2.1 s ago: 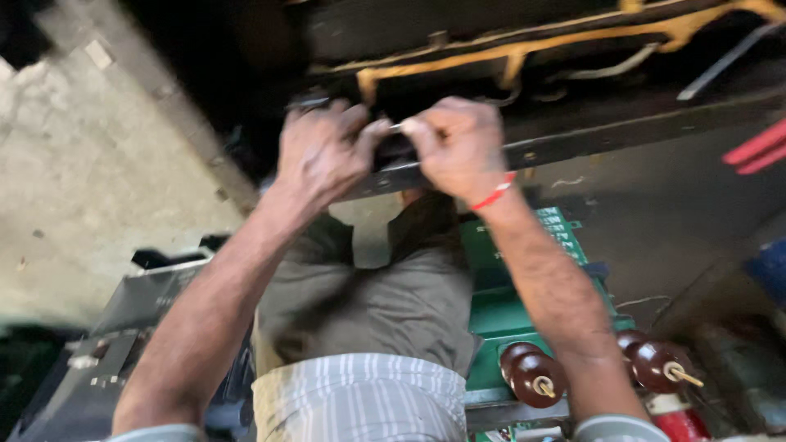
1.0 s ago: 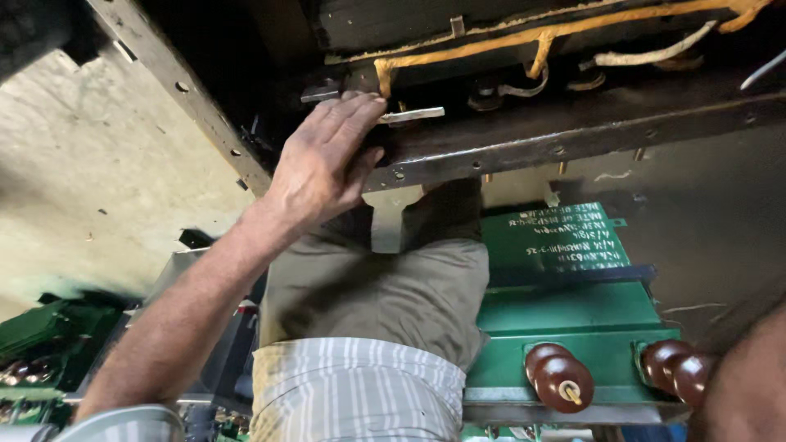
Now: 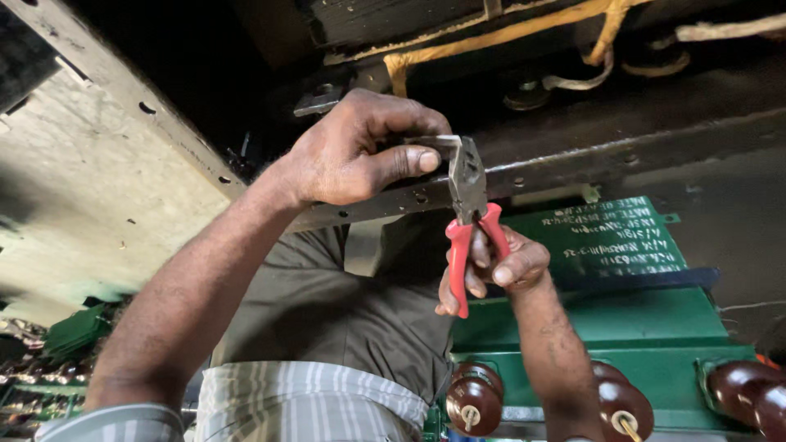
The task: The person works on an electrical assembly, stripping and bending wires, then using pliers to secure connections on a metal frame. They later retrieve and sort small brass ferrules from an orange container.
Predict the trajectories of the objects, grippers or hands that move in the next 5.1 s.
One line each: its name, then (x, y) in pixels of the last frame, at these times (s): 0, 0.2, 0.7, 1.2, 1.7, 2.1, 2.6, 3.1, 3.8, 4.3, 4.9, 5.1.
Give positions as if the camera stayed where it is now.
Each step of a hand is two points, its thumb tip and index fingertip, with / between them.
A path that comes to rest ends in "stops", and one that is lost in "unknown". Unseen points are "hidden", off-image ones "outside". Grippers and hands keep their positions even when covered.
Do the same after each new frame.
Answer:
red-handled pliers: (472, 221) (465, 218) (461, 216) (464, 227) (475, 214) (485, 235) (476, 244) (451, 238) (479, 255) (474, 245) stops
flat metal lead wire: (430, 141) (439, 145) (434, 148) (448, 150) (491, 139) (505, 162) (504, 172) (497, 172) (496, 190) (489, 187) (480, 189) (481, 189)
left hand: (434, 161)/(447, 143) (436, 157)/(446, 143) (437, 186)/(452, 149) (450, 206)/(458, 157) (470, 188)/(460, 102) (455, 201)/(463, 136) (434, 202)/(465, 128) (450, 203)/(468, 134) (446, 198)/(468, 142) (443, 213)/(462, 139) (437, 198)/(458, 143) (436, 200)/(460, 146)
right hand: (511, 279)/(489, 267) (502, 269)/(485, 261) (496, 261)/(479, 260) (472, 286)/(452, 241) (465, 255)/(470, 244) (480, 301)/(466, 253) (463, 288)/(474, 248) (456, 275)/(493, 220) (474, 317)/(480, 263) (479, 330)/(481, 252) (469, 312)/(484, 244) (478, 300)/(476, 243)

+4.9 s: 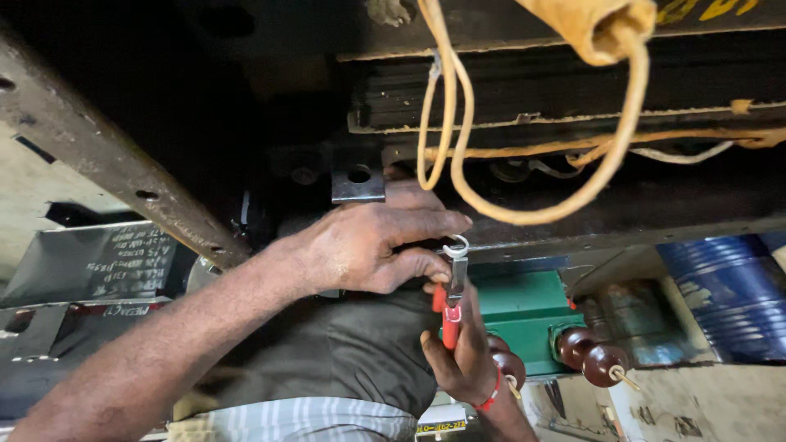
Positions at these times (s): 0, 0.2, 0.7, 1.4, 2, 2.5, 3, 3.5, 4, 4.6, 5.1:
red-handled pliers: (451, 302) (455, 302) (445, 303) (436, 308) (459, 296) (452, 299) (441, 301) (436, 297) (439, 278) (469, 304) (519, 284)
flat metal lead wire: (457, 244) (459, 246) (447, 253) (434, 254) (447, 245) (454, 244) (447, 239) (438, 234) (430, 219) (417, 198) (432, 184)
left hand: (441, 274)/(460, 224) (439, 275)/(461, 225) (436, 291)/(450, 237) (426, 270)/(445, 229) (441, 282)/(431, 216) (443, 248)/(445, 211) (431, 240)/(442, 210) (429, 253)/(420, 211) (434, 235)/(424, 209) (372, 211)/(385, 184) (518, 332)/(530, 270)
right hand: (426, 336)/(445, 280) (436, 327)/(440, 281) (434, 344)/(429, 291) (427, 343)/(414, 308) (473, 352)/(426, 321) (441, 353)/(422, 298) (417, 338)/(431, 294) (425, 353)/(414, 320) (457, 339)/(456, 335) (486, 385)/(476, 371) (555, 334)/(564, 319)

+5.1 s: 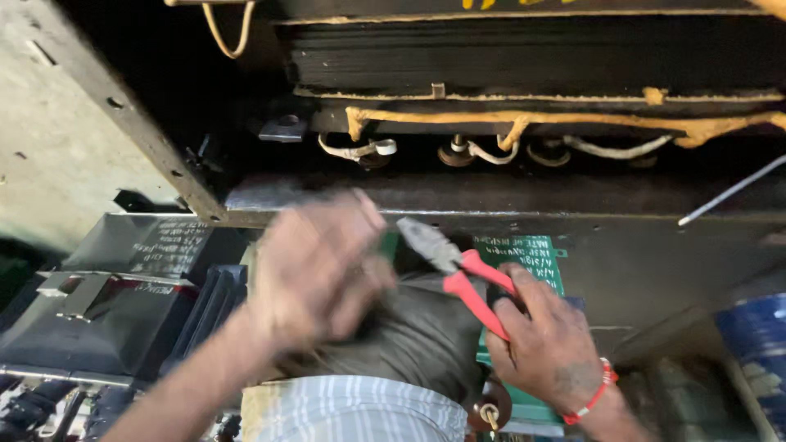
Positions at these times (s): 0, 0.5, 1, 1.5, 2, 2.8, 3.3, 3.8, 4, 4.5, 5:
red-handled pliers: (464, 271) (498, 307) (478, 206) (394, 211) (394, 204) (370, 220) (364, 218) (406, 220) (411, 255) (379, 243) (334, 220)
flat metal lead wire: (366, 150) (366, 150) (390, 154) (370, 156) (367, 158) (366, 172) (371, 171) (352, 176) (372, 172) (357, 169) (360, 170)
left hand: (402, 271)/(396, 201) (474, 353)/(483, 259) (355, 182)/(367, 145) (369, 174)/(378, 154) (369, 175)/(378, 153) (354, 203)/(359, 182) (354, 194)/(359, 181) (334, 193)/(343, 181) (327, 189)/(350, 164) (325, 189)/(346, 151) (327, 175)/(323, 169)
right hand: (495, 325)/(503, 309) (483, 348)/(514, 321) (506, 273)/(588, 211) (372, 269)/(440, 229) (400, 294)/(465, 213) (362, 304)/(380, 287) (358, 316)/(340, 305) (424, 306)/(469, 205) (411, 326)/(481, 264) (373, 308)/(428, 301) (281, 321)/(294, 320)

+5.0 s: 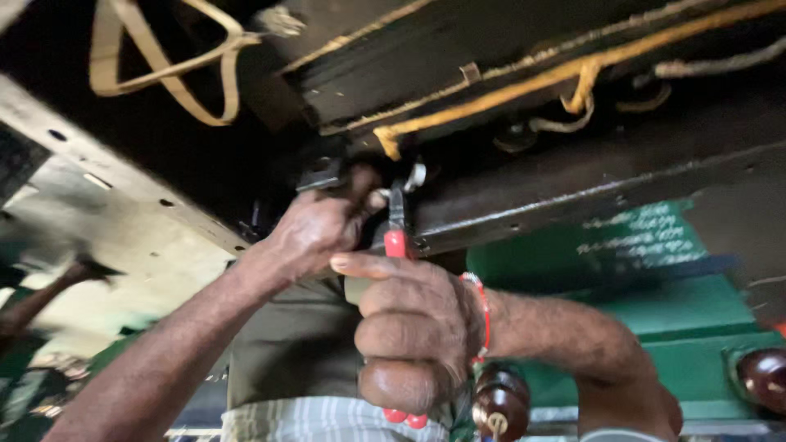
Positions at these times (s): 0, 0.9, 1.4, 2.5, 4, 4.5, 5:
red-handled pliers: (395, 246) (391, 226) (426, 219) (416, 222) (771, 309) (684, 331) (692, 350)
flat metal lead wire: (409, 182) (402, 186) hidden (373, 185) (404, 171) (364, 157) (365, 157)
left hand: (379, 197)/(373, 193) (366, 212)/(360, 207) (362, 192)/(357, 190) (338, 202)/(351, 196) (435, 223)/(387, 169) (404, 234)/(419, 167) (437, 232)/(444, 167)
right hand: (368, 371)/(381, 368) (328, 333)/(349, 337) (406, 333)/(422, 310) (374, 303)/(414, 333) (750, 397)/outside (741, 407)/outside (733, 411)/outside

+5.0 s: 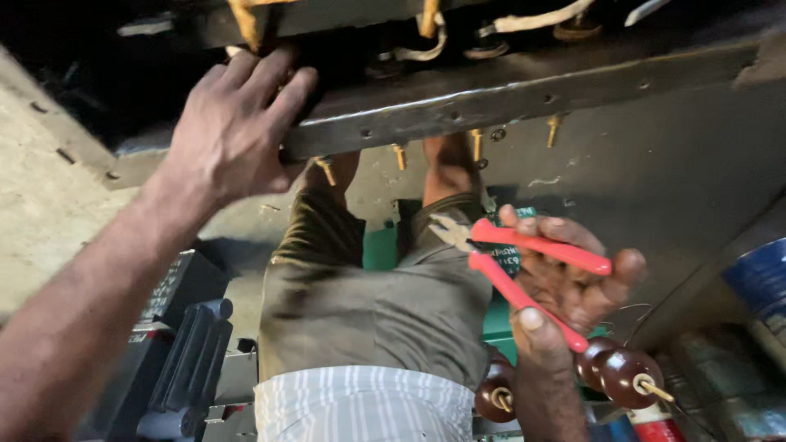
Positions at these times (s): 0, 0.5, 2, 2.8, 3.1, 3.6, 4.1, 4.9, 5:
red-handled pliers: (497, 252) (665, 220) hidden hidden hidden hidden hidden hidden hidden
flat metal lead wire: (647, 10) (647, 10) (647, 10) (613, 13) (629, 6) outside outside hidden hidden
left hand: (307, 156)/(314, 76) (490, 134)/(509, 18) (498, 99)/(522, 0) (490, 139)/(496, 35) (508, 145)/(505, 32) (510, 110)/(515, 16) (523, 101)/(515, 16) (262, 317)/(253, 314) (293, 313)/(281, 304)
right hand: (525, 310)/(631, 258) (715, 268)/outside unknown

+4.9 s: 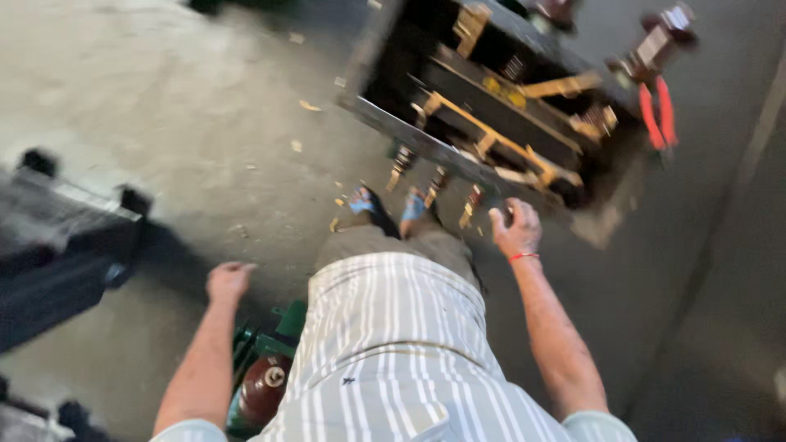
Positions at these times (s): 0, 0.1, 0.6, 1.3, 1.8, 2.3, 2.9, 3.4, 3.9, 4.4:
left hand: (259, 259)/(244, 259) (291, 266)/(278, 261) (304, 313)/(283, 310) (248, 254)/(242, 257) (14, 73)/(18, 83) (105, 33)/(108, 46) outside outside outside outside
right hand: (491, 207)/(505, 197) (486, 169)/(503, 153) (473, 148)/(485, 156) (418, 150)/(426, 135) outside outside outside outside outside outside

